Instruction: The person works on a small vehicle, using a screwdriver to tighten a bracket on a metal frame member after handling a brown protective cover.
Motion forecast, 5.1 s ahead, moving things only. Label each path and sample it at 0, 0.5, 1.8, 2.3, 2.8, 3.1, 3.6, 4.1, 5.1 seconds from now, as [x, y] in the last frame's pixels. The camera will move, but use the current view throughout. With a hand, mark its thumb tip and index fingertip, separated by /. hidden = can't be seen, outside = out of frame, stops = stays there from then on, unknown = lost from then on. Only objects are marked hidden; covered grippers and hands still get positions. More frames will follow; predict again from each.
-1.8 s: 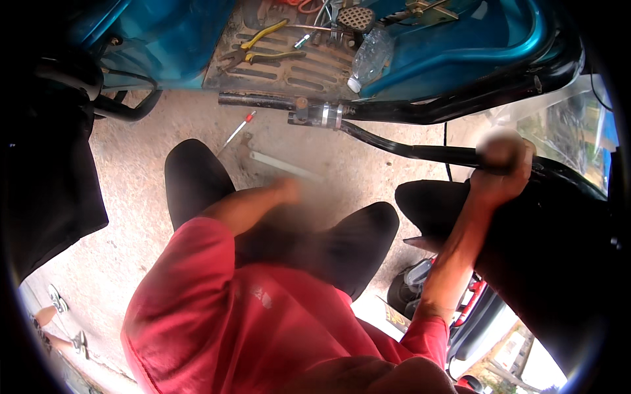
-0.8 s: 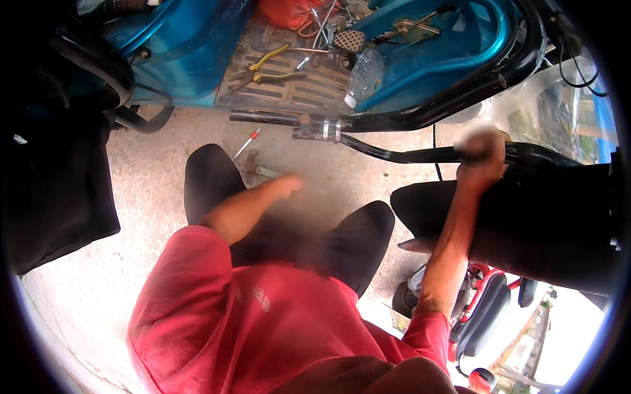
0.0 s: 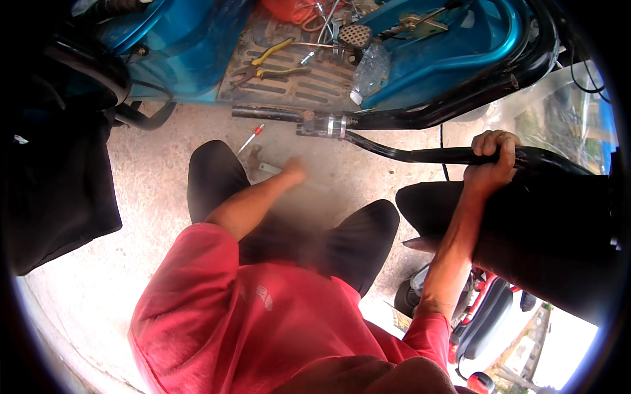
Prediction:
rusty metal U-bolt: hidden hidden hidden hidden [370, 108] [380, 102] [381, 105] [383, 120] [395, 141]
left hand: [308, 175]/[302, 167] [302, 179]/[304, 158] [319, 165]/[318, 160] [327, 155]/[326, 151] [353, 85]/[360, 80] [366, 80]/[373, 75] [384, 98]/[388, 91] [368, 99]/[378, 96] [375, 128]/[394, 132]

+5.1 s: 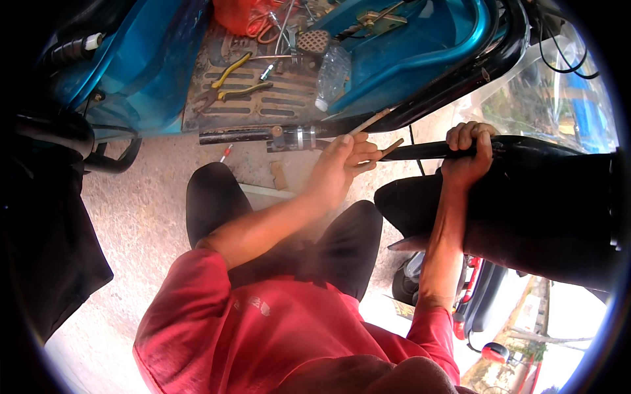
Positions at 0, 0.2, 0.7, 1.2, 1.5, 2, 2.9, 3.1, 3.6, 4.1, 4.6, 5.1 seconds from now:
rusty metal U-bolt: [367, 146] [372, 146] [380, 150] [384, 173] [388, 173] [412, 189] [420, 153] [413, 153] [408, 153] [408, 154] stops
curved black metal tube: [426, 151] [426, 151] [428, 151] [429, 151] [432, 150] [432, 149] [434, 151] [433, 151] [432, 153] [431, 157] stops
left hand: [345, 137]/[365, 136] [354, 142]/[375, 143] [367, 141]/[385, 144] [375, 161]/[390, 169] [377, 164]/[394, 169] [389, 159]/[392, 152] [382, 147]/[381, 120] [385, 148]/[382, 116] [384, 133]/[378, 113] [382, 113]/[375, 108] stops
right hand: [484, 132]/[476, 135] [483, 132]/[475, 135] [483, 133]/[475, 136] [482, 135]/[472, 135] [407, 180]/[411, 172] [433, 188]/[424, 188] [434, 133]/[423, 132] [432, 131]/[420, 127] [425, 130]/[415, 126] [427, 132]/[419, 135] [429, 134]/[420, 138] [426, 135]/[421, 145]

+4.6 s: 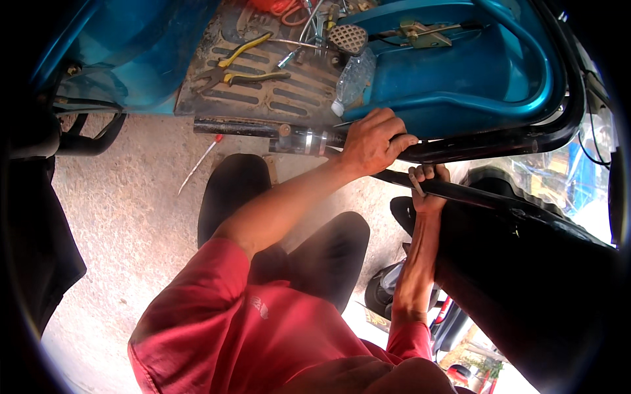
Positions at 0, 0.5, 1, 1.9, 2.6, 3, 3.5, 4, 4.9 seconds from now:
curved black metal tube: [436, 188] [435, 187] [435, 186] [427, 180] stops
left hand: [412, 142]/[398, 138] [406, 140]/[398, 134] [408, 140]/[399, 134] [351, 86]/[351, 91] [310, 57]/[318, 68] [316, 60]/[321, 70] [324, 67]/[328, 75] [341, 87]/[341, 96] [325, 77]/[329, 83]

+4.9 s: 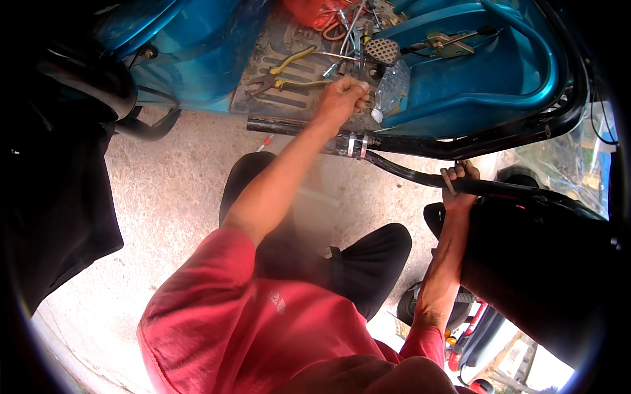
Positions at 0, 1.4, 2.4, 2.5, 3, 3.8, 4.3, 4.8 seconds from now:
rusty metal U-bolt: [449, 181] [446, 187] [430, 155] [430, 157] [441, 187] [437, 182] [439, 189] [446, 181]
curved black metal tube: [463, 185] [460, 189] [456, 158] [456, 157] [460, 195] [459, 188] [461, 194] [460, 184]
left hand: [364, 86]/[368, 92] [369, 94]/[370, 101] [354, 80]/[357, 84] [356, 82]/[359, 86] [364, 84]/[364, 90] [378, 25]/[380, 17] [380, 23]/[384, 18] [388, 6]/[392, 7]
right hand: [470, 163]/[462, 161] [470, 168]/[463, 178] [461, 166]/[450, 158] [461, 173]/[450, 165] [466, 179]/[460, 175] [468, 165]/[461, 170] [470, 173]/[463, 171] [471, 166]/[464, 162]

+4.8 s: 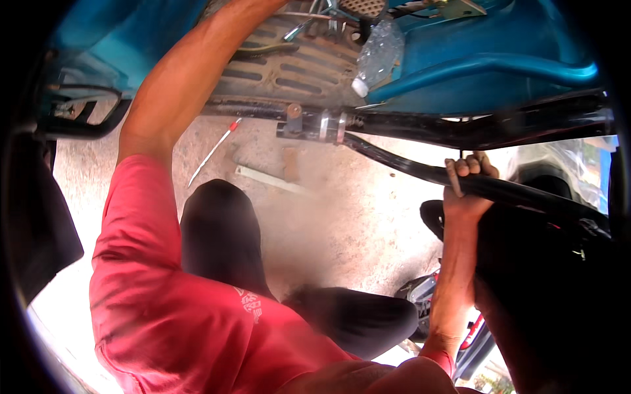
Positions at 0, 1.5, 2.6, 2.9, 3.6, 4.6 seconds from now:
rusty metal U-bolt: [455, 178] [338, 207] stops
dark blue-handled screwdriver: hidden [309, 191] [313, 190] [313, 191] [312, 207] [438, 246]
brown and black padded cover: [547, 295] [547, 295] [547, 295] [547, 295] [453, 235] [522, 283]
left hand: outside [320, 144]/[321, 149] [323, 151]/[327, 154] [324, 151]/[328, 155] [426, 241]/[430, 186] [431, 165]/[439, 141]
right hand: [489, 160]/[479, 155] [317, 197]/[297, 202] [322, 194]/[298, 201] [321, 193]/[299, 199] [318, 193]/[301, 197] [459, 233]/[437, 232]

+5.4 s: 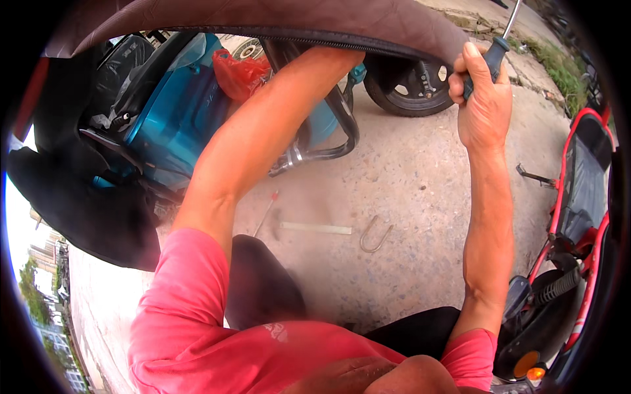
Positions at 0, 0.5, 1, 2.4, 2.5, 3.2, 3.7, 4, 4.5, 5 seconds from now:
dark blue-handled screwdriver: [496, 53] [388, 47] [359, 63] [354, 216] [350, 215] [311, 209] [312, 207] stops
brown and black padded cover: [286, 20] [290, 41] [297, 57] hidden hidden hidden hidden hidden hidden hidden
left hand: [416, 2]/outside [360, 40]/[374, 33] [321, 103]/[314, 91] [268, 98]/[245, 76] [268, 101]/[243, 79] [306, 180]/[311, 184] stops
right hand: [466, 47]/[458, 43] [364, 56]/[374, 37] [340, 75]/[332, 69] [352, 223]/[356, 231] [349, 222]/[352, 229] [313, 208]/[303, 211] [314, 205]/[304, 210] [316, 202]/[305, 210] [312, 203]/[307, 211] [322, 203]/[311, 211]

